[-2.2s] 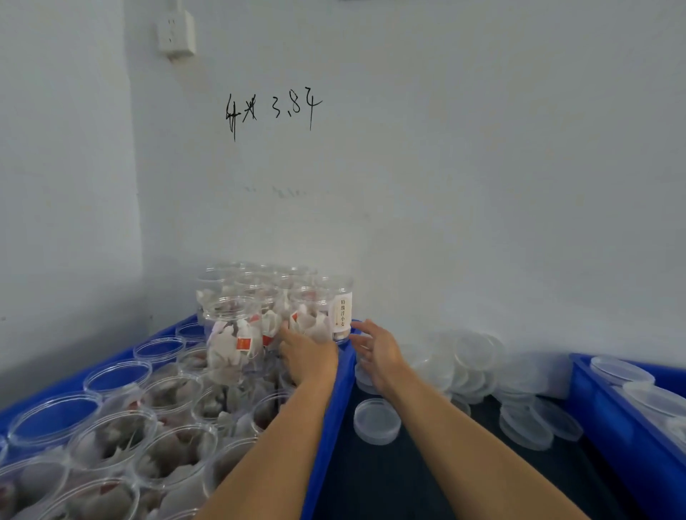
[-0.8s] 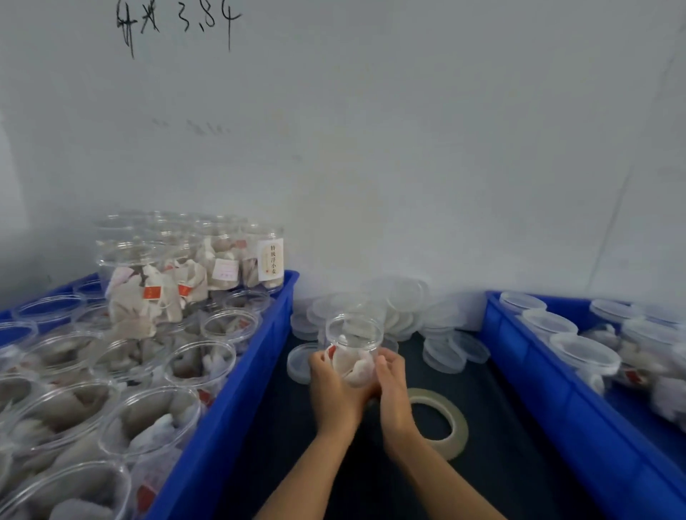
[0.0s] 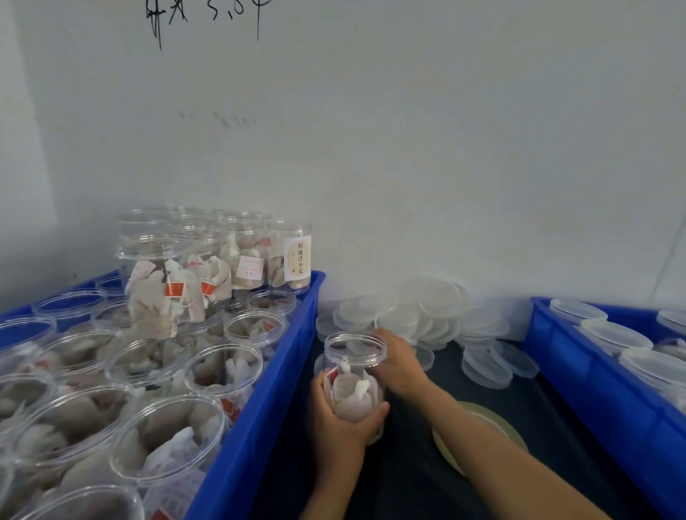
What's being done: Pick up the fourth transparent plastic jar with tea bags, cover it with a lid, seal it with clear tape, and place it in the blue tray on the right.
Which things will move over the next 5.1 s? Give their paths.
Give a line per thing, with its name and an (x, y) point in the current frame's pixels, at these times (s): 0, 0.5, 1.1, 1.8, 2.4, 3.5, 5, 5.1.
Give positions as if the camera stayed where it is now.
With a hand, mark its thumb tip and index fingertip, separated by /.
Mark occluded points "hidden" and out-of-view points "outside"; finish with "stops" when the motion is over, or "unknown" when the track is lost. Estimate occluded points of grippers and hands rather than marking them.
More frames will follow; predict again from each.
clear plastic jar with tea bags: (355, 384) (348, 385) (345, 386) (366, 387) (411, 409) (423, 423) (413, 426) (417, 420)
translucent round plastic lid: hidden hidden hidden (444, 383) (466, 381) (480, 405) (462, 415) (476, 414)
left hand: (391, 411)/(338, 366) (385, 407)/(333, 369) (384, 404)/(330, 372) (399, 415)/(349, 376) (441, 463)/(401, 378) (438, 458)/(386, 376) (399, 384)/(423, 413) (404, 395)/(406, 396)
right hand: (362, 359)/(364, 345) (341, 364)/(334, 340) (343, 363)/(336, 343) (428, 370)/(454, 360) (476, 375)/(448, 367) (465, 403)/(466, 364) (453, 420)/(442, 365) (466, 412)/(458, 360)

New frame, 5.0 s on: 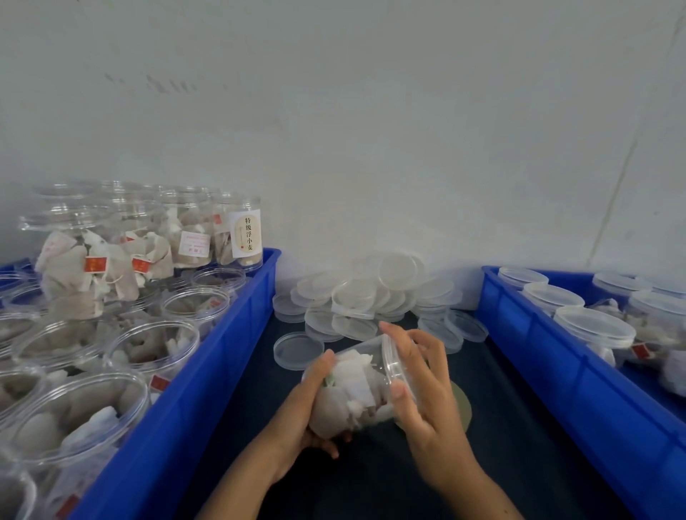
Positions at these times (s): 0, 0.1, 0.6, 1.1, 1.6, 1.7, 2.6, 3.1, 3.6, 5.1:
clear plastic jar with tea bags: (354, 388) (358, 382) (356, 384) (363, 384) (370, 388) (374, 386) (360, 382) (344, 386) stops
translucent round plastic lid: (396, 371) (408, 369) (403, 374) (413, 377) (421, 376) (425, 374) (359, 343) (342, 342) stops
roll of clear yellowish tape: (439, 407) (439, 407) (439, 407) (439, 407) (439, 407) (439, 407) (439, 407) (421, 402) (432, 374) (446, 408)
left hand: (341, 349)/(369, 377) (346, 360)/(354, 363) (340, 358)/(366, 374) (353, 359)/(360, 361) (347, 364)/(379, 374) (352, 359)/(377, 368) (387, 433)/(347, 358) (372, 423)/(334, 358) (351, 371)/(310, 326) (415, 414)/(431, 385)
right hand: (389, 378)/(380, 326) (401, 369)/(395, 320) (393, 384)/(393, 316) (411, 358)/(399, 312) (401, 367)/(392, 326) (405, 363)/(396, 321) (339, 419)/(366, 350) (396, 426)/(411, 378) (426, 371)/(427, 374) (453, 380)/(432, 418)

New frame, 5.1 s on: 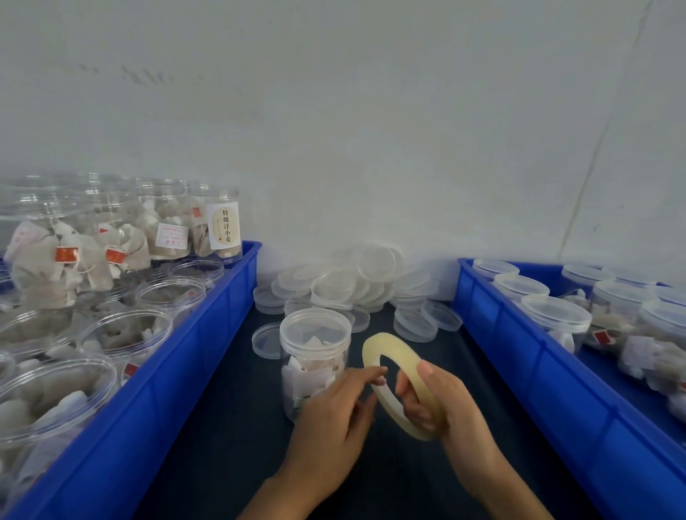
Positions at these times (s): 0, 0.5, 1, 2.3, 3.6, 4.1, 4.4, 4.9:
clear plastic jar with tea bags: (314, 370) (314, 370) (314, 370) (314, 370) (340, 397) (340, 397) (337, 395) (344, 392)
translucent round plastic lid: (315, 329) (315, 329) (315, 329) (315, 329) (342, 337) stops
left hand: (380, 395)/(395, 367) (386, 390)/(385, 385) (366, 390)/(370, 396) (338, 353)/(280, 304) (370, 373)/(364, 363) (372, 361)/(361, 370) (356, 358)/(351, 363) (348, 361)/(346, 367)
right hand: (413, 362)/(393, 397) (380, 413)/(376, 403) (376, 422)/(370, 413) (388, 386)/(389, 396) (378, 349)/(378, 369) (379, 368)/(369, 368) (364, 361)/(364, 362) (371, 354)/(379, 370)

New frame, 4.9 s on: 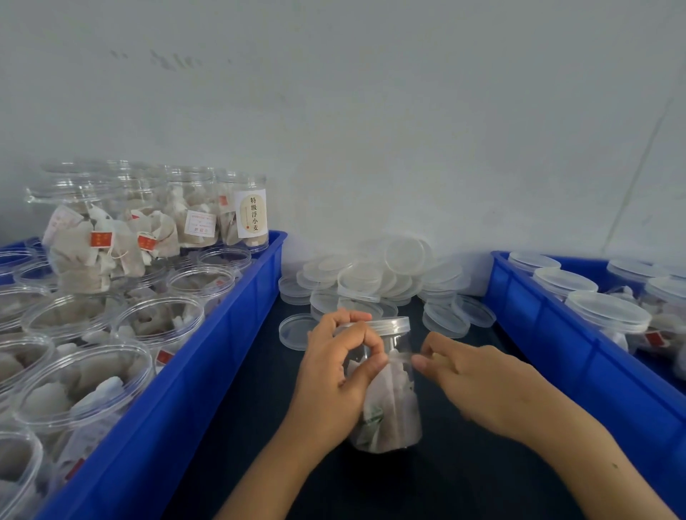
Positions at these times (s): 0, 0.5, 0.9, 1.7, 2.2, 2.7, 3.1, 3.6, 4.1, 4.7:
clear plastic jar with tea bags: (383, 388) (379, 389) (383, 389) (386, 391) (384, 393) (385, 396) (366, 396) (366, 402) (373, 400) (374, 397)
roll of clear yellowish tape: hidden (434, 343) (435, 337) (443, 338) (445, 340) (445, 350) (441, 358) (437, 367) (433, 387) (443, 408)
left hand: (386, 356)/(386, 362) (374, 344)/(375, 349) (368, 342)/(367, 348) (370, 337)/(372, 349) (376, 335)/(349, 329) (413, 350)/(349, 316) (396, 360)/(358, 320) (399, 367)/(371, 328) (379, 338)/(356, 302) (420, 352)/(364, 324)
right hand: (411, 349)/(418, 366) (416, 332)/(417, 346) (410, 334)/(418, 352) (407, 327)/(417, 345) (407, 330)/(416, 347) (410, 338)/(413, 355) (413, 342)/(398, 347) (414, 353)/(398, 296) (407, 343)/(384, 307) (404, 346)/(399, 308)

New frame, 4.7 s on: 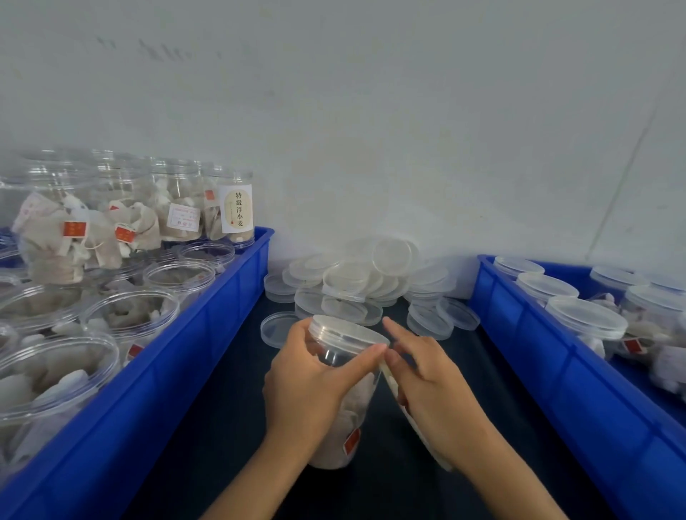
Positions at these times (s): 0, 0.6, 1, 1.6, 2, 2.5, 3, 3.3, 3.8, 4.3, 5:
clear plastic jar with tea bags: (345, 397) (326, 396) (328, 404) (333, 399) (334, 390) (324, 391) (321, 391) (331, 402) (326, 390) (330, 402) (332, 387)
translucent round plastic lid: (348, 336) (332, 332) (339, 338) (340, 336) (341, 332) (330, 330) (333, 334) (345, 342) (335, 331) (346, 341) (342, 333)
roll of clear yellowish tape: (416, 410) (411, 348) (419, 344) (416, 351) (415, 355) (394, 380) (409, 361) (413, 362) (407, 382) (414, 374) (403, 377)
left hand: (392, 352)/(341, 324) (358, 347)/(327, 325) (352, 348)/(344, 335) (337, 333)/(314, 342) (377, 355)/(328, 310) (366, 351)/(322, 320) (367, 362)/(326, 321) (366, 373)/(344, 326) (355, 363)/(328, 315) (352, 369)/(330, 328) (379, 367)/(332, 307)
right hand: (380, 346)/(378, 308) (390, 343)/(384, 303) (397, 353)/(372, 302) (392, 353)/(369, 306) (370, 365)/(368, 333) (376, 346)/(388, 363) (387, 357)/(410, 388) (391, 365)/(405, 379) (387, 355)/(391, 349) (388, 364)/(369, 317) (374, 362)/(365, 321)

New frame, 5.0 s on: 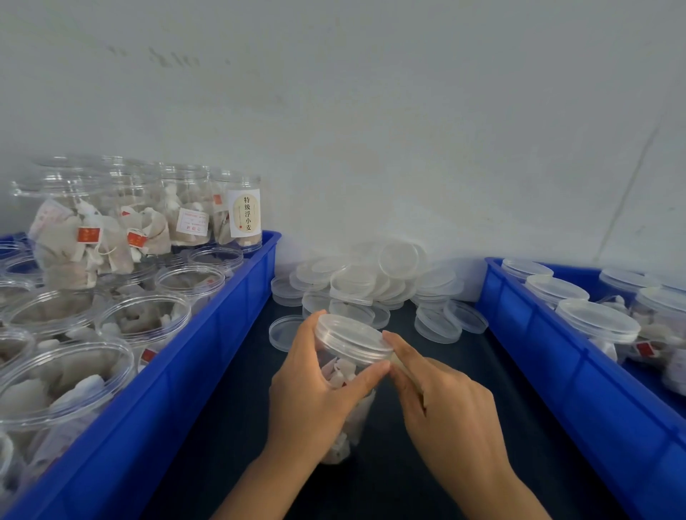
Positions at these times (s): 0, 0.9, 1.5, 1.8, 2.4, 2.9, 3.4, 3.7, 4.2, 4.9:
clear plastic jar with tea bags: (345, 391) (341, 407) (339, 399) (338, 399) (344, 402) (345, 404) (346, 406) (349, 400) (339, 388) (339, 409)
translucent round plastic lid: (354, 338) (358, 345) (348, 340) (348, 340) (355, 342) (356, 343) (359, 346) (362, 341) (340, 334) (346, 344)
roll of clear yellowish tape: (416, 382) (420, 393) (423, 400) (422, 396) (428, 364) (427, 365) (428, 385) (425, 395) (400, 381) (427, 364)
left hand: (392, 371)/(343, 311) (376, 379)/(358, 334) (368, 375)/(345, 322) (368, 379)/(343, 322) (367, 376)/(344, 326) (366, 372)/(345, 327) (370, 381)/(351, 329) (373, 366)/(345, 328) (382, 367)/(330, 315) (363, 376)/(361, 335)
right hand: (387, 367)/(376, 325) (401, 372)/(384, 323) (388, 369)/(379, 323) (393, 364)/(377, 329) (403, 362)/(388, 319) (402, 365)/(385, 325) (398, 368)/(379, 331) (396, 363)/(381, 327) (377, 368)/(373, 311) (413, 367)/(401, 327)

